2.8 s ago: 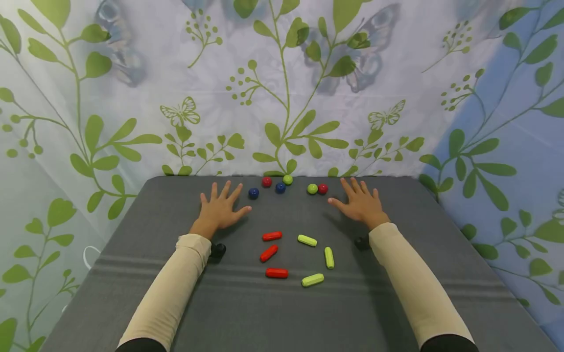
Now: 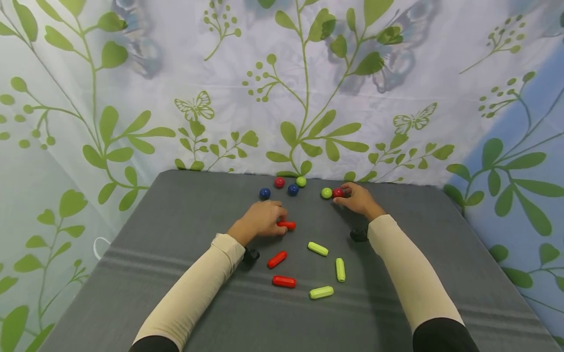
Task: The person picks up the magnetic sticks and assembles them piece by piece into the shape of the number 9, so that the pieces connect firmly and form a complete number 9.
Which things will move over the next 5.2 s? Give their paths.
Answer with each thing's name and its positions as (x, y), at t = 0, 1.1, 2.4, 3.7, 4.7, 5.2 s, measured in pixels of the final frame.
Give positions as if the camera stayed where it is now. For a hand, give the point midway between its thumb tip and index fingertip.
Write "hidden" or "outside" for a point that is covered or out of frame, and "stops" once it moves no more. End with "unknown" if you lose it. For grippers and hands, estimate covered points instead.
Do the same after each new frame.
red magnetic ball: (337, 194) (338, 192) (343, 202) (321, 212) stops
red magnetic stick: (286, 226) (303, 212) stops
left hand: (287, 228) (305, 214) stops
right hand: (343, 193) (344, 193) (347, 203) (323, 215) (318, 213) (313, 215)

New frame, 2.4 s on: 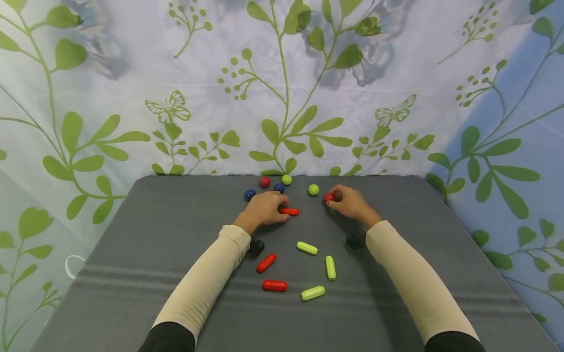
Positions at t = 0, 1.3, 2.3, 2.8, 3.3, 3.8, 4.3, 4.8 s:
red magnetic ball: (329, 198) (307, 211) (305, 210) stops
blue magnetic ball: (249, 195) (249, 195) (249, 195) (249, 195) (249, 195) (249, 195) (254, 201) (267, 206)
left hand: (292, 213) (293, 213) (292, 213) (292, 213) (265, 194) (257, 196) (261, 201) (273, 208)
right hand: (333, 200) (310, 214) (304, 212) stops

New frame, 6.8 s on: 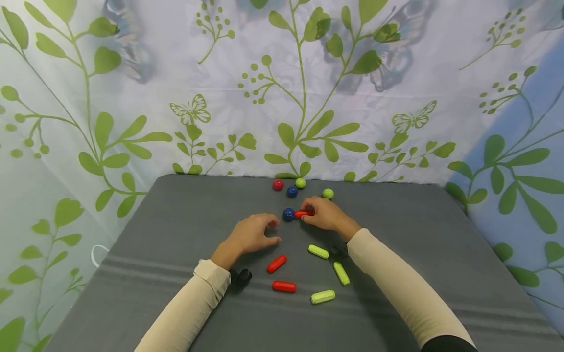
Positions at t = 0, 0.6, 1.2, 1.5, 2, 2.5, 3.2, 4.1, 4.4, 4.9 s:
red magnetic stick: (277, 264) (277, 264) (277, 262) (276, 256) (276, 230) (281, 225) (284, 224) (286, 229) stops
left hand: (283, 234) (280, 262) (279, 267) (277, 259) (278, 234) (282, 228) (289, 228) stops
right hand: (305, 216) (305, 218) (305, 218) (305, 218) (305, 218) (305, 217) (305, 218) (305, 216) (321, 197) (336, 192)

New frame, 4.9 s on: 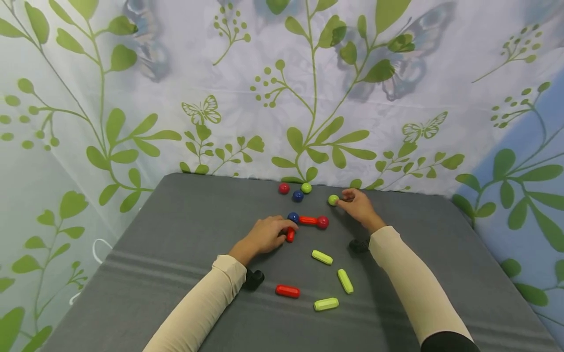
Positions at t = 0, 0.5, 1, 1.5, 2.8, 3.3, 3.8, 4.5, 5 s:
red magnetic stick: (291, 233) (291, 233) (292, 231) (292, 228) (294, 225) stops
lime green magnetic ball: (333, 200) (333, 200) (334, 202) (336, 214) (301, 238) (296, 238) stops
right hand: (343, 198) (338, 200) (338, 202) (340, 216) (304, 242) (302, 240) (313, 243) (327, 258) (329, 259)

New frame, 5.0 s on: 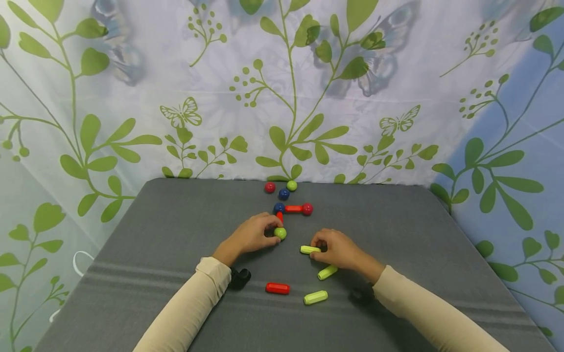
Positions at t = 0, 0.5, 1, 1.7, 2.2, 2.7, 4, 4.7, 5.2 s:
lime green magnetic stick: (310, 250) (307, 236) (298, 235) stops
lime green magnetic stick: (327, 272) (327, 272) (327, 272) (327, 272) (327, 272) (327, 272) (329, 269) (324, 227) (321, 219)
left hand: (284, 236) (285, 235) (285, 235) (287, 235) (287, 235) (285, 235) (293, 210) stops
right hand: (315, 254) (312, 241) (303, 239) (300, 237) (307, 241) (320, 256) (337, 272) (331, 233) (328, 224)

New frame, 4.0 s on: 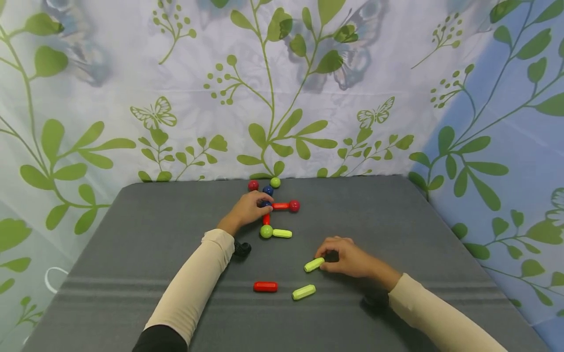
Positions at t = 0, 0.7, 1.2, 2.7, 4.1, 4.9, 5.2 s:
lime green magnetic stick: (314, 264) (308, 223) (305, 215) (292, 219) stops
lime green magnetic ball: (275, 182) (275, 182) (275, 182) (275, 182) (275, 182) (289, 189) (310, 202)
left hand: (276, 207) (275, 207) (275, 208) (274, 207) (277, 234) stops
right hand: (322, 266) (315, 228) (312, 219) (300, 225) (282, 180) (294, 191) (314, 205)

